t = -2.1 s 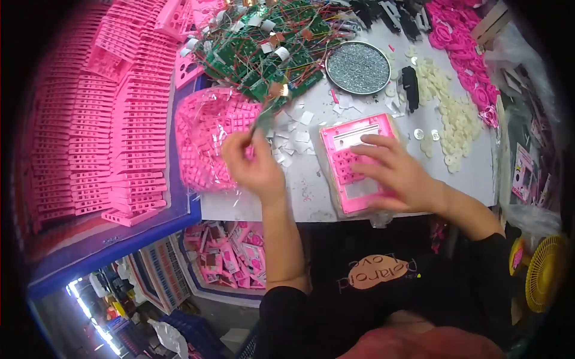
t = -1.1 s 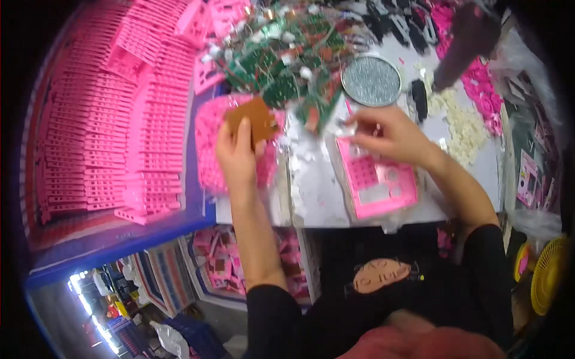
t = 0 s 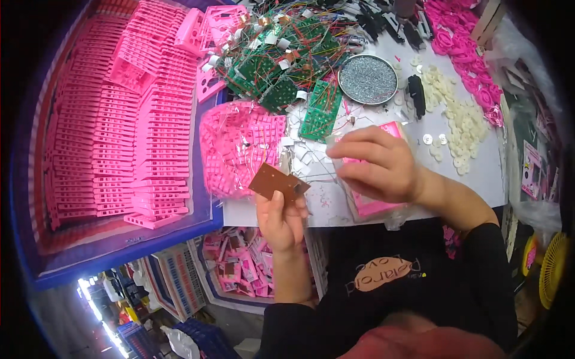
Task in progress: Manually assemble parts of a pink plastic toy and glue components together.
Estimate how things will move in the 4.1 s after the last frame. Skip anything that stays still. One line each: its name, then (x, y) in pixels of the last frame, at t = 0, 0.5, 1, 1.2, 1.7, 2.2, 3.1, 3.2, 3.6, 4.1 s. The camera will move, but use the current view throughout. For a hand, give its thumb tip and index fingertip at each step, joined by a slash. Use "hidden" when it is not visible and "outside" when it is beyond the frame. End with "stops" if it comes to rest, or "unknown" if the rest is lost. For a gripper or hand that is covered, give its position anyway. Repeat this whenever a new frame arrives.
brown-backed circuit board with wires: (279, 184) (265, 192) (283, 196) (327, 210) (399, 249) (372, 168) (360, 161) (362, 160) (367, 163) (369, 162)
left hand: (274, 192)/(274, 175) (261, 200)/(256, 181) (280, 201)/(282, 183) (318, 214)/(320, 200) (380, 250)/(393, 240) (352, 218)/(347, 193) (372, 213)/(367, 186) (368, 212)/(365, 187) (359, 87)/(353, 84) (356, 84)/(350, 94)
right hand: (344, 174)/(343, 170) (354, 194)/(335, 178) (358, 193)/(341, 188) (444, 228)/(435, 212) (413, 251)/(400, 227) (374, 173)/(370, 166) (380, 196)/(365, 173) (380, 195)/(364, 173) (376, 194)/(364, 173) (374, 192)/(361, 172)

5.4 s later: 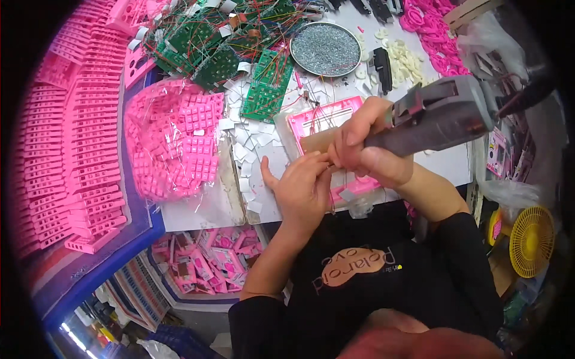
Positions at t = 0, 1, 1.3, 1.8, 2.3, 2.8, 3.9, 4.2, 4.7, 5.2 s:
dark electric screwdriver: (427, 121) (399, 118) (374, 105) (451, 59) (470, 91) (457, 115) (403, 144) (393, 161) (441, 122) (396, 96)
left hand: (328, 170)/(326, 166) (344, 185)/(333, 166) (339, 183)/(331, 162) (308, 55)/(306, 56) (353, 107)/(341, 104) (351, 141)/(347, 139) (314, 47)/(304, 48) (311, 46)/(298, 57) (326, 177)/(322, 174) (348, 215)/(329, 195)
right hand: (360, 158)/(355, 135) (329, 147)/(336, 130) (319, 138)/(323, 124) (405, 72)/(386, 47) (428, 101)/(418, 72) (397, 133)/(393, 104) (332, 184)/(335, 162) (323, 188)/(329, 184) (366, 183)/(347, 150) (310, 147)/(311, 126)

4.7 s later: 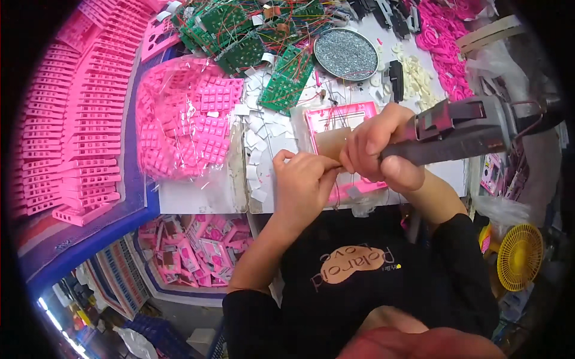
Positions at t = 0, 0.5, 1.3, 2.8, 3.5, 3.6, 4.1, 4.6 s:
dark electric screwdriver: (449, 132) (410, 105) (393, 63) hidden (394, 39) stops
left hand: (335, 173)/(333, 169) (351, 213)/(335, 192) (351, 196)/(352, 189) (332, 181)/(329, 177) (330, 177)/(331, 176) (332, 180)/(332, 179) stops
right hand: (393, 169)/(374, 140) (335, 135)/(336, 118) (332, 117)/(322, 77) (343, 178)/(344, 170) (346, 172)/(348, 165) (345, 174)/(347, 167) stops

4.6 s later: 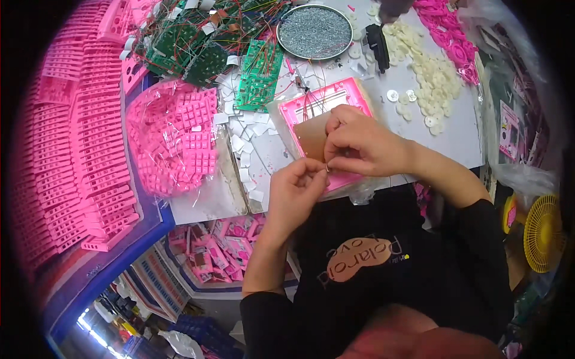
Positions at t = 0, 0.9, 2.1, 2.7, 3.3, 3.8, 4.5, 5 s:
small white tape backing paper: (327, 168) (326, 165) hidden hidden hidden (195, 115) stops
left hand: (323, 172)/(325, 172) (321, 171)/(321, 170) (337, 173)/(335, 168) (324, 165)/(322, 154) (314, 165)/(312, 152) (282, 178)/(282, 182) (342, 192)/(343, 178) (322, 193)/(325, 173)
right hand: (337, 166)/(338, 157) (340, 166)/(335, 155) (346, 170)/(343, 160) (345, 175)/(336, 165) (343, 189)/(335, 177) (341, 188)/(328, 167) (363, 186)/(350, 171) (369, 152)/(359, 146)

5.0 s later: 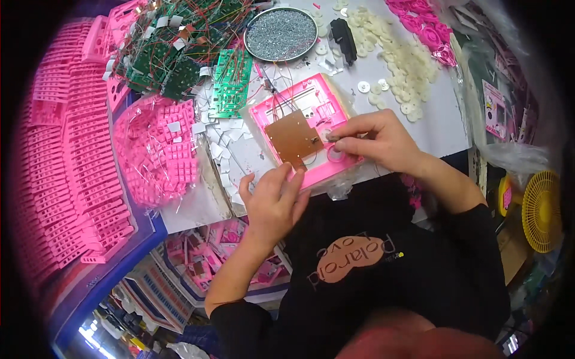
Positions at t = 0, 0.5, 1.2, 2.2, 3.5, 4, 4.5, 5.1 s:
left hand: (303, 191)/(302, 171) (329, 162)/(325, 158) (330, 172)/(331, 157) (339, 187)/(355, 164) (278, 118)/(277, 103) (285, 118)/(283, 115) (296, 115)/(292, 113) (295, 109)/(294, 104)
right hand: (342, 145)/(331, 140) (341, 154)/(344, 152) (358, 159)/(355, 151) (377, 177)/(362, 166) (319, 151)/(298, 145) (294, 89)/(290, 84) (327, 135)/(326, 130) (326, 134)/(326, 126)

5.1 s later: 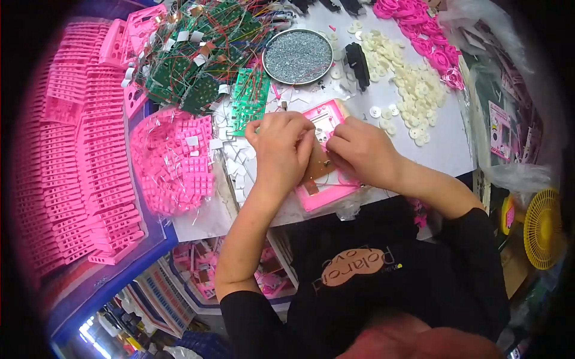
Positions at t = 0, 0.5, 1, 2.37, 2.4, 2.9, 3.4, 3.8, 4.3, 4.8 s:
left hand: (309, 133)/(308, 127) (324, 146)/(324, 137) (310, 129)/(304, 125) (316, 128)/(312, 127) (316, 130)/(313, 128) (317, 127)/(312, 124) (311, 133)/(309, 127) (305, 125)/(300, 123) (314, 135)/(313, 133) (311, 132)/(305, 130)
right hand: (337, 157)/(337, 149) (339, 155)/(339, 149) (336, 145)/(338, 137) (340, 140)/(335, 134) (340, 138)/(336, 132) (342, 125)/(336, 116) (346, 141)/(342, 134) (350, 138)/(348, 131) (353, 140)/(350, 133) (335, 151)/(326, 141)

